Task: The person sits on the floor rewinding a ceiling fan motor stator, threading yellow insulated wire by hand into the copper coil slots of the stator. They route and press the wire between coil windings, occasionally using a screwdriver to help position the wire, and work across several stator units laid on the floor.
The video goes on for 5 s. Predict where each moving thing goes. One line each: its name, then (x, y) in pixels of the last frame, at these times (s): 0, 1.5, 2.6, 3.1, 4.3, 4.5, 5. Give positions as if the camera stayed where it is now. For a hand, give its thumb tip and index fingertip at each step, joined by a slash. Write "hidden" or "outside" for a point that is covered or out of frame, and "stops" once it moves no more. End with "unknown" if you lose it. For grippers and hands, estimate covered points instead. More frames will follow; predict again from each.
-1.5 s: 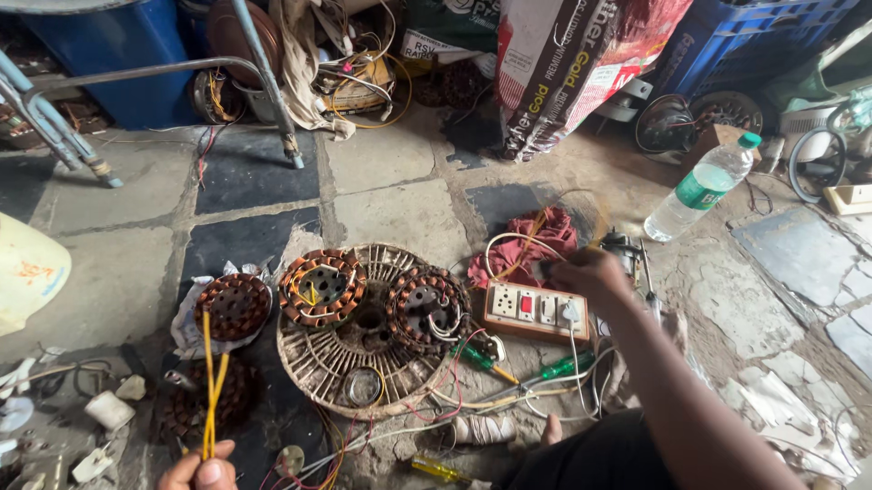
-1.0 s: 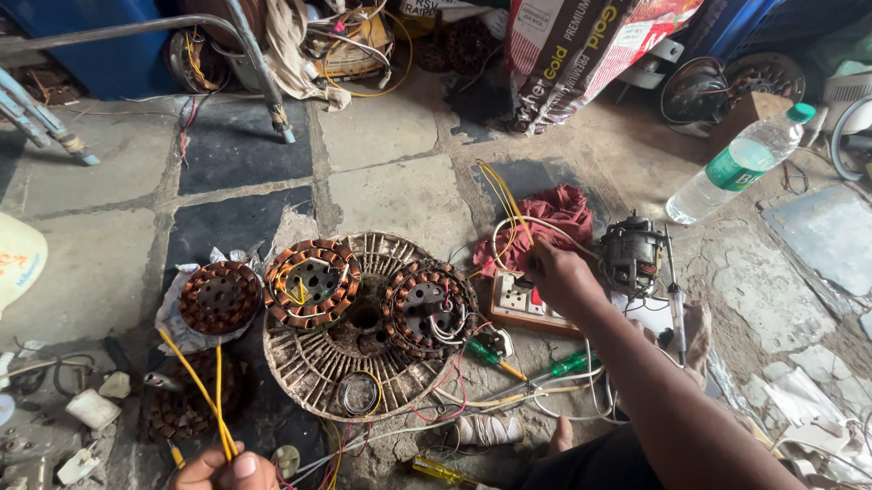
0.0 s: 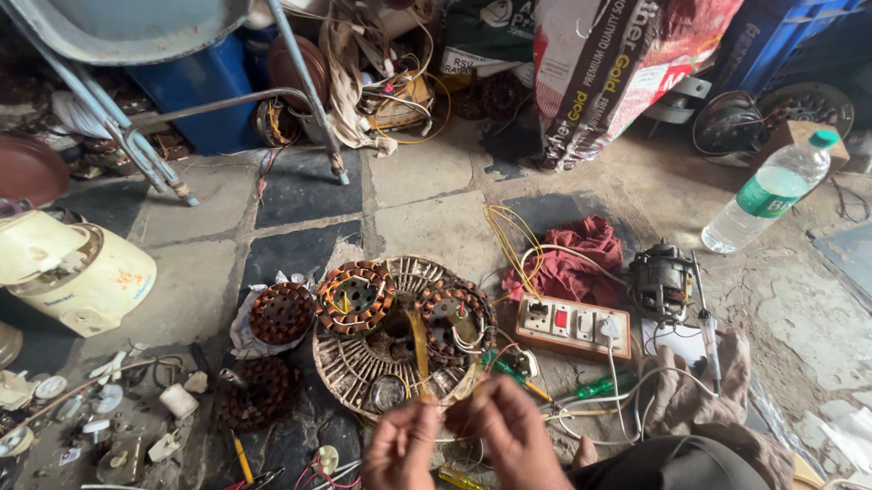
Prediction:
yellow twin test lead wire: (424, 374) (392, 318) (409, 347) (399, 338) (387, 325) stops
left hand: (423, 411)/(425, 407) (369, 353)/(374, 327) (382, 372)/(390, 348) (374, 368)/(379, 342) (369, 357)/(371, 336) stops
right hand: (480, 396)/(475, 397) (543, 343)/(534, 333) stops

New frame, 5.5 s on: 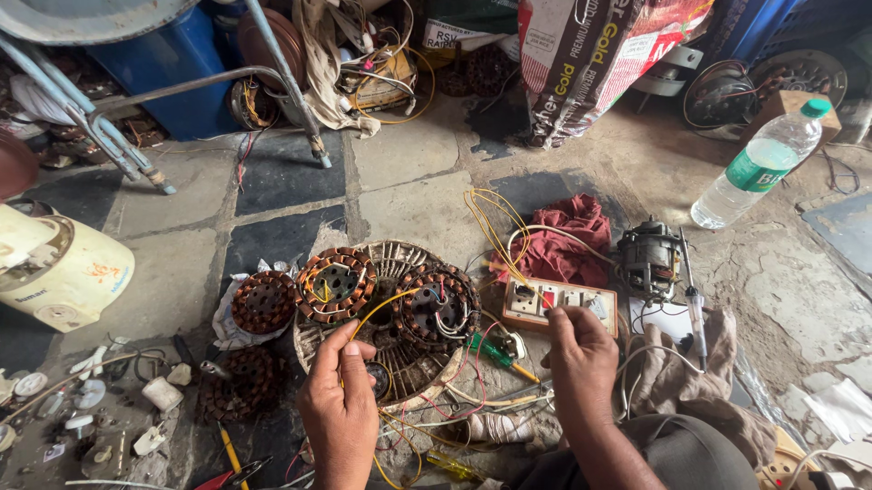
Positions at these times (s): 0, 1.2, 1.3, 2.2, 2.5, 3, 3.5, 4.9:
yellow twin test lead wire: (371, 313) (371, 311) (371, 310) (373, 311) (373, 312) (373, 311) (393, 299) (386, 295)
left hand: (353, 345)/(356, 325) (353, 343)/(357, 322) (353, 343)/(357, 322) (355, 344)/(358, 322) (355, 345)/(358, 324) (351, 345)/(355, 320) (371, 324)/(375, 303) (367, 328)/(368, 306)
right hand: (554, 315)/(545, 317) (531, 336)/(538, 344) (532, 335)/(537, 342) (531, 334)/(534, 338) (530, 336)/(534, 343) stops

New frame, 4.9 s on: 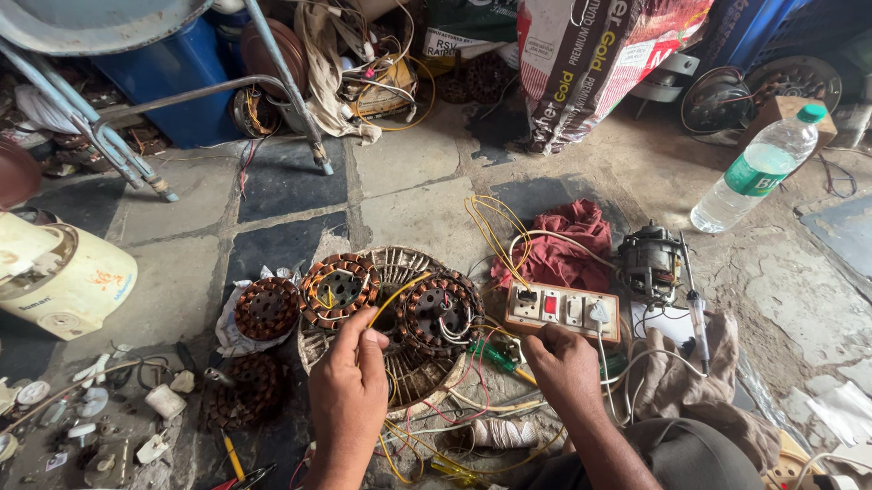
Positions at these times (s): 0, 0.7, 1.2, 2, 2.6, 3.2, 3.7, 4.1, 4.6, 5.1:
yellow twin test lead wire: (388, 301) (388, 308) (401, 310) (396, 309) (358, 311) (389, 331) (402, 326) (398, 325) (404, 322) (407, 308)
left hand: (371, 334)/(372, 312) (370, 342)/(372, 318) (383, 340)/(386, 318) (377, 342)/(380, 318) (350, 347)/(354, 328) (369, 358)/(371, 347) (381, 352)/(385, 342) (383, 351)/(384, 340) (386, 350)/(386, 337) (388, 332)/(389, 322)
right hand: (531, 341)/(536, 350) (545, 334)/(546, 334) (524, 319)/(517, 316) (523, 319)/(518, 311) (554, 325)/(542, 313) (532, 336)/(522, 332) stops

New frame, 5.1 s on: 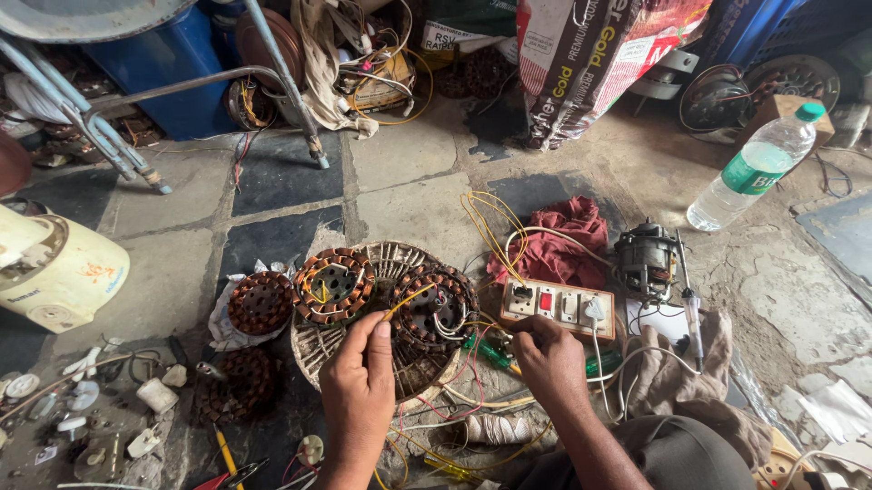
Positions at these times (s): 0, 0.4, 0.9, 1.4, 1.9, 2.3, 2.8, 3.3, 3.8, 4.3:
yellow twin test lead wire: (402, 304) (398, 297) (398, 299) (407, 300) (408, 301) (387, 301) (440, 393) (341, 399) (353, 408) (399, 450)
left hand: (383, 327)/(384, 317) (380, 320)/(380, 310) (378, 323)/(379, 312) (391, 320)/(390, 313) (389, 325)/(389, 316) (369, 335)/(373, 325) (447, 418)/(459, 412) (354, 422)/(364, 414) (360, 434)/(373, 425) (368, 393)/(346, 364)
right hand: (523, 335)/(516, 330) (522, 336)/(517, 332) (523, 336)/(517, 332) (524, 336)/(519, 331) (526, 336)/(520, 331) (534, 337)/(526, 333) (466, 439)/(465, 425) (586, 312)/(590, 278) (528, 301)/(533, 281) (543, 276)/(564, 243)

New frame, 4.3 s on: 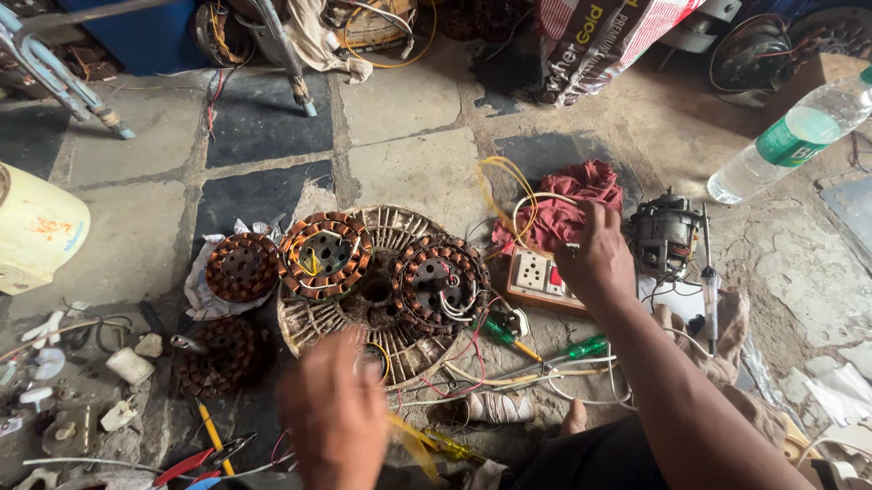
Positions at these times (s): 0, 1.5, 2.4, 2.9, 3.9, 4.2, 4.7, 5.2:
yellow twin test lead wire: (395, 425) (343, 281) (344, 281) (349, 289) (388, 298) (386, 284) (443, 373) (442, 352)
left hand: (363, 368)/(339, 339) (421, 303)/(419, 306) (432, 309)/(420, 307) (430, 309)/(422, 309) (415, 430)/(401, 402) (405, 330)/(376, 314) (423, 395)/(447, 398) (431, 431)/(438, 412)
right hand: (549, 245)/(574, 211) (449, 296)/(453, 283) (457, 297)/(455, 275) (452, 396)/(448, 347) (425, 361)/(431, 346) (410, 379)/(410, 368) (486, 421)/(465, 394) (436, 407)/(416, 399)

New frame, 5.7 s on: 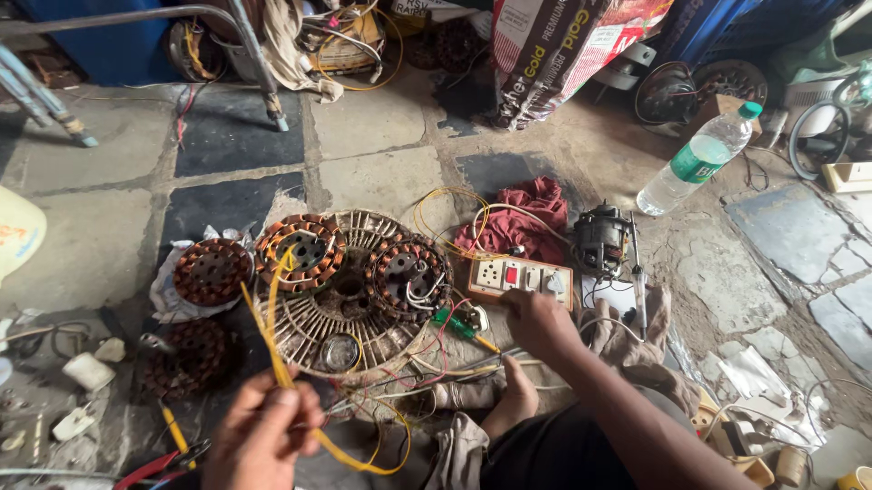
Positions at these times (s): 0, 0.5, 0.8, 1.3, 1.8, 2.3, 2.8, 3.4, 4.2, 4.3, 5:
yellow twin test lead wire: (277, 361) (296, 372) (283, 379) (286, 377) (281, 366) (392, 353) (330, 356) (342, 293) (356, 290) stops
left hand: (284, 397)/(292, 378) (288, 415)/(296, 404) (292, 419)/(297, 407) (295, 416)/(300, 410) (295, 401)/(303, 397) (400, 394)/(400, 395) (346, 396)/(346, 386) (314, 315)/(313, 307) (328, 317)/(327, 307) stops
right hand: (504, 310)/(494, 294) (526, 266)/(511, 252) (532, 251)/(531, 241) (514, 272)/(516, 261) (508, 272)/(508, 258) (412, 414)/(412, 403) (526, 349)/(518, 341) (501, 336)/(501, 342) (496, 337)/(497, 340) stops

